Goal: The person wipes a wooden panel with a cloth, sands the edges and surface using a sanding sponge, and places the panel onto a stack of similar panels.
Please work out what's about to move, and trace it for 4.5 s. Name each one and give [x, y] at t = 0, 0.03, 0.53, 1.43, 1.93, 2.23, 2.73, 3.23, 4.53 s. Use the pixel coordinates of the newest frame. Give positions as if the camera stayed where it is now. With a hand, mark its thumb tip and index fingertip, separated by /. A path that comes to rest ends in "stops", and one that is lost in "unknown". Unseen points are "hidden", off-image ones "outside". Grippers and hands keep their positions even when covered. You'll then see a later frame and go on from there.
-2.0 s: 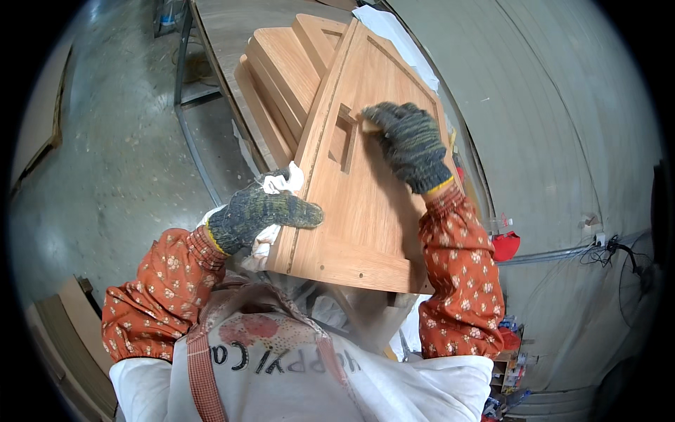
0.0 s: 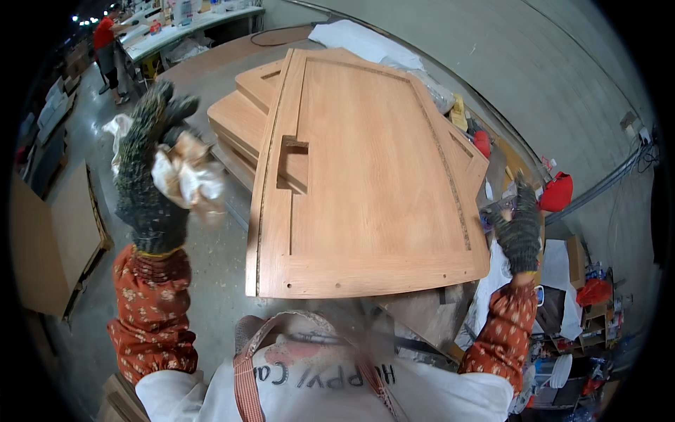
wooden panel with rectangular cutout: [364, 169] [364, 169] [364, 169] [350, 155] [354, 154] [350, 168] [308, 157] [257, 169] [295, 160]
stained white cloth: [179, 169] [193, 166] [214, 218] [242, 178] [256, 140] [289, 136] [384, 150] [279, 201] [286, 146]
left hand: [161, 157]/[172, 114] [165, 153]/[177, 102] [194, 212]/[190, 180] [262, 191]/[269, 170] [236, 196]/[248, 189] [231, 227]/[236, 228] [227, 283]/[241, 237] [130, 231]/[139, 220] [129, 197]/[133, 187]
right hand: [489, 210]/[518, 176] [476, 210]/[512, 168] [393, 159]/[384, 135] [282, 198]/[271, 179] [288, 165]/[286, 153] [351, 127]/[354, 122] [404, 204]/[395, 178] [249, 303]/[224, 262] [331, 213]/[314, 185]

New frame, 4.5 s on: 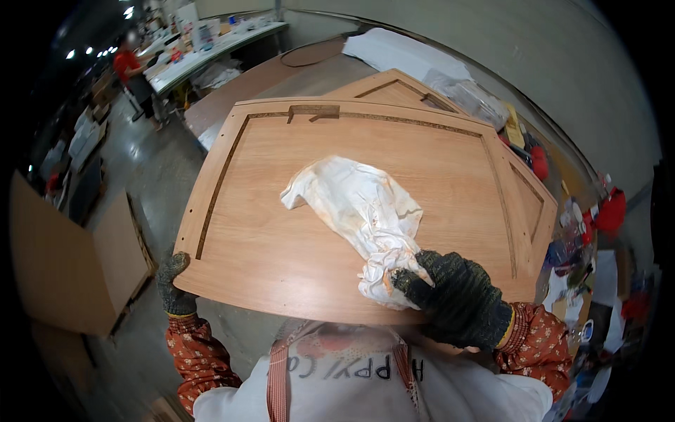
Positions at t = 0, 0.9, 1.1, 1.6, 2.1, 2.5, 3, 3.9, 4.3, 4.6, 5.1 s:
wooden panel with rectangular cutout: [359, 200] [405, 197] [405, 197] [405, 197] [405, 197] [405, 197] [405, 197] [405, 197] [405, 197] [405, 197] [397, 199]
stained white cloth: [364, 222] [351, 168] [335, 147] [337, 143] [339, 141] [311, 138] [316, 136] [318, 143] [319, 146] [444, 208] [278, 61]
yellow sanding sponge: hidden hidden [556, 312] [560, 305] [531, 196] [435, 107] [526, 149] [498, 318] [520, 244] [522, 336] [557, 278]
left hand: [181, 263]/[182, 250] [323, 187]/[338, 161] [310, 157]/[320, 126] [327, 168]/[349, 158] [347, 200]/[358, 161] [346, 196]/[345, 173] [345, 193]/[350, 172] [331, 190]/[338, 175] [321, 188]/[336, 169] [419, 277]/[449, 273] [311, 68]/[314, 61]
right hand: [417, 298]/[400, 272] [565, 288]/[578, 272] [557, 318]/[564, 313] [561, 302]/[566, 301] [539, 204]/[541, 184] [440, 115]/[444, 104] [523, 156]/[529, 147] [490, 332]/[500, 302] [519, 251]/[525, 239] [510, 344]/[522, 328] [508, 338]/[534, 306]

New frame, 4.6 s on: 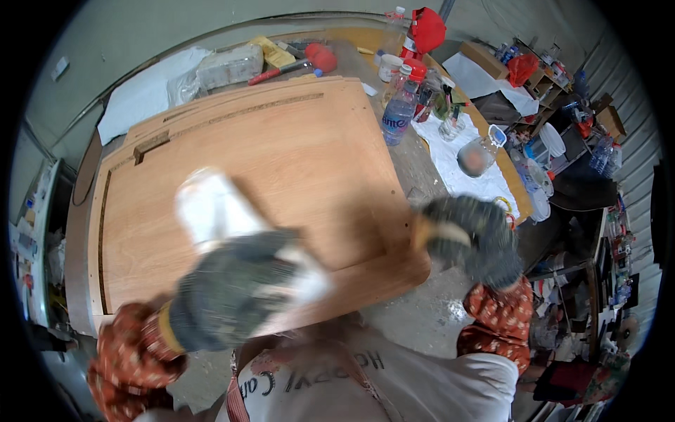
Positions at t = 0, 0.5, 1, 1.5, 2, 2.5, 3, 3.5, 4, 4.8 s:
wooden panel with rectangular cutout: [248, 195] [241, 206] [232, 204] [198, 208] [151, 242] [112, 291] [119, 277] [137, 251] [167, 243] [196, 237]
stained white cloth: [237, 232] [65, 230] [121, 331] [145, 317] [175, 375] [218, 419] outside outside [177, 402] [97, 252]
yellow sanding sponge: [435, 232] [418, 150] hidden hidden hidden hidden hidden hidden hidden hidden
left hand: [282, 305]/[299, 276] [84, 205]/[82, 196] [102, 301]/[102, 290] [137, 312]/[129, 292] [148, 359]/[162, 361] outside/[207, 412] outside outside [185, 397]/[159, 384] [88, 229]/[86, 214]
right hand: [431, 249]/[428, 225] [424, 244]/[420, 194] [360, 281]/[319, 264] [200, 373]/[169, 340] [215, 379]/[192, 358] [190, 389]/[168, 384] [187, 364]/[158, 363] [195, 353]/[159, 357] [203, 380]/[173, 374] [220, 403]/[212, 387]

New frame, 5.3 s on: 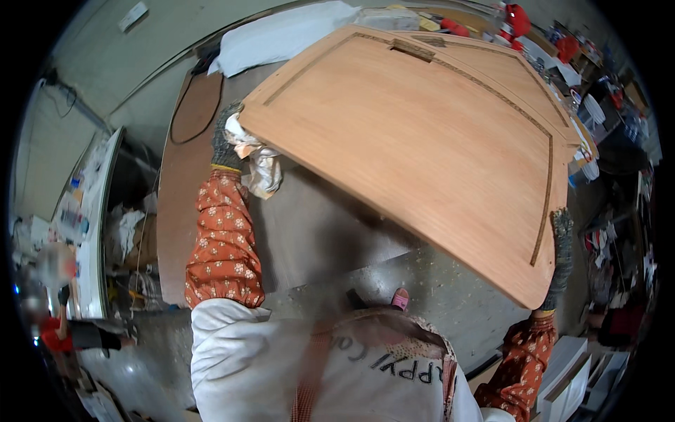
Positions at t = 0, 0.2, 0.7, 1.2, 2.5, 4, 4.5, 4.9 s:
wooden panel with rectangular cutout: [417, 142] [408, 109] [402, 97] [426, 103] outside [349, 151] [248, 197] [253, 197]
stained white cloth: [255, 158] [261, 160] [255, 164] [238, 119] [87, 190] [245, 306] [219, 357] [221, 363]
left hand: [239, 117]/[240, 106] [265, 141]/[249, 112] [268, 153]/[258, 121] [243, 103]/[256, 97] [66, 126]/[80, 89] [222, 275]/[208, 259] [200, 350]/[187, 339] [211, 335]/[204, 315]
right hand: [551, 244]/[556, 217] [557, 205]/[563, 181] [559, 192]/[575, 173] [562, 231]/[582, 195] [538, 7]/outside [502, 215]/[490, 185] [336, 228]/[329, 198] [347, 209]/[351, 164]

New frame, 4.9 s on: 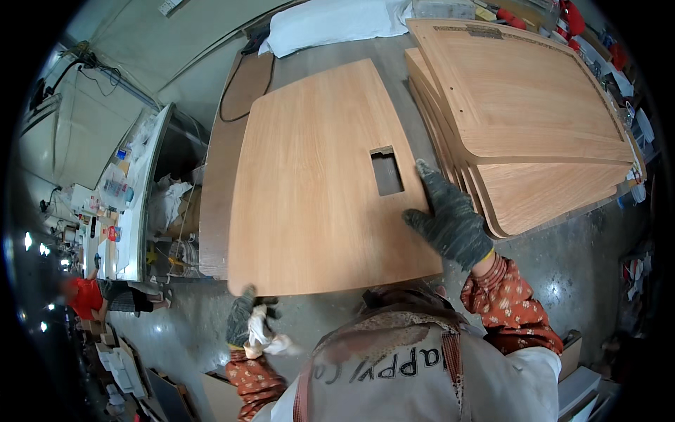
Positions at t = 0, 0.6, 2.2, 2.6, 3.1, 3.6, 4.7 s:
wooden panel with rectangular cutout: [322, 185] [332, 154] stops
stained white cloth: [266, 335] [394, 198] [410, 252] [527, 305] [603, 266] [617, 166] [603, 122]
wooden panel with rectangular cutout: [517, 93] [517, 93] [517, 93] [558, 105] [571, 123] [570, 129] [591, 118]
left hand: [260, 308]/[256, 289] [336, 207]/[353, 176] [320, 153]/[322, 144] [519, 154]/[523, 112] [553, 197]/[574, 160] [550, 207]/[559, 169] [590, 133]/[594, 104]
right hand: [413, 209]/[422, 167] [388, 218]/[401, 171] [408, 254]/[408, 244] [529, 309]/[541, 295] [601, 277]/[612, 265] [626, 171]/[627, 162] [612, 122]/[608, 106]

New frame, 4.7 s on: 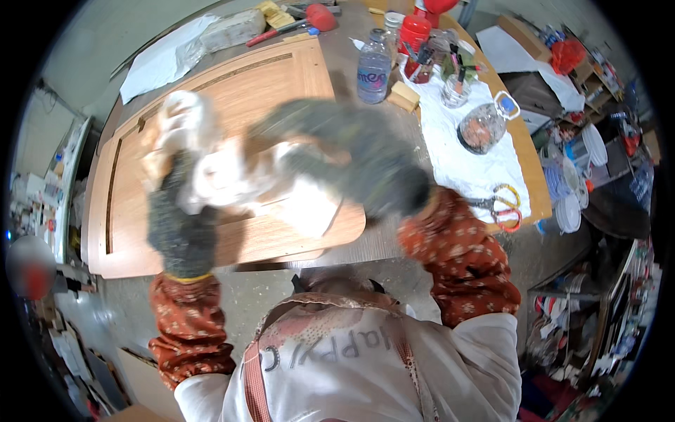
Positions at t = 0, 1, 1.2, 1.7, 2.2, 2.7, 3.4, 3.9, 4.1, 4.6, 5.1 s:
stained white cloth: [227, 164] [164, 217] [147, 238] [154, 227] [147, 221] [151, 218] [147, 272] [165, 274] [157, 266] [470, 199] [368, 214]
yellow sanding sponge: [403, 97] [436, 177] [463, 197] [245, 254] [484, 212] [406, 214] [297, 243] [217, 251] [406, 215] [504, 173] [479, 140]
wooden panel with rectangular cutout: [227, 158] [210, 179] [254, 170] [321, 157] [322, 144] [303, 149] [291, 142] stops
left hand: [206, 184]/[174, 153] [174, 242]/[149, 230] [155, 255]/[135, 246] [160, 247]/[142, 231] [153, 240]/[136, 228] [157, 229]/[148, 227] [157, 286]/[152, 277] [173, 286]/[167, 283] [165, 280]/[152, 273] [457, 232]/[468, 211] [373, 235]/[352, 188]
right hand: [312, 145]/[311, 117] [419, 199]/[454, 150] [443, 219]/[480, 190] [270, 268]/[256, 247] [474, 226]/[479, 209] [393, 228]/[400, 213] [278, 265]/[264, 254] [229, 268]/[217, 253] [398, 239]/[391, 222] [507, 190]/[519, 175] [484, 154]/[498, 133]

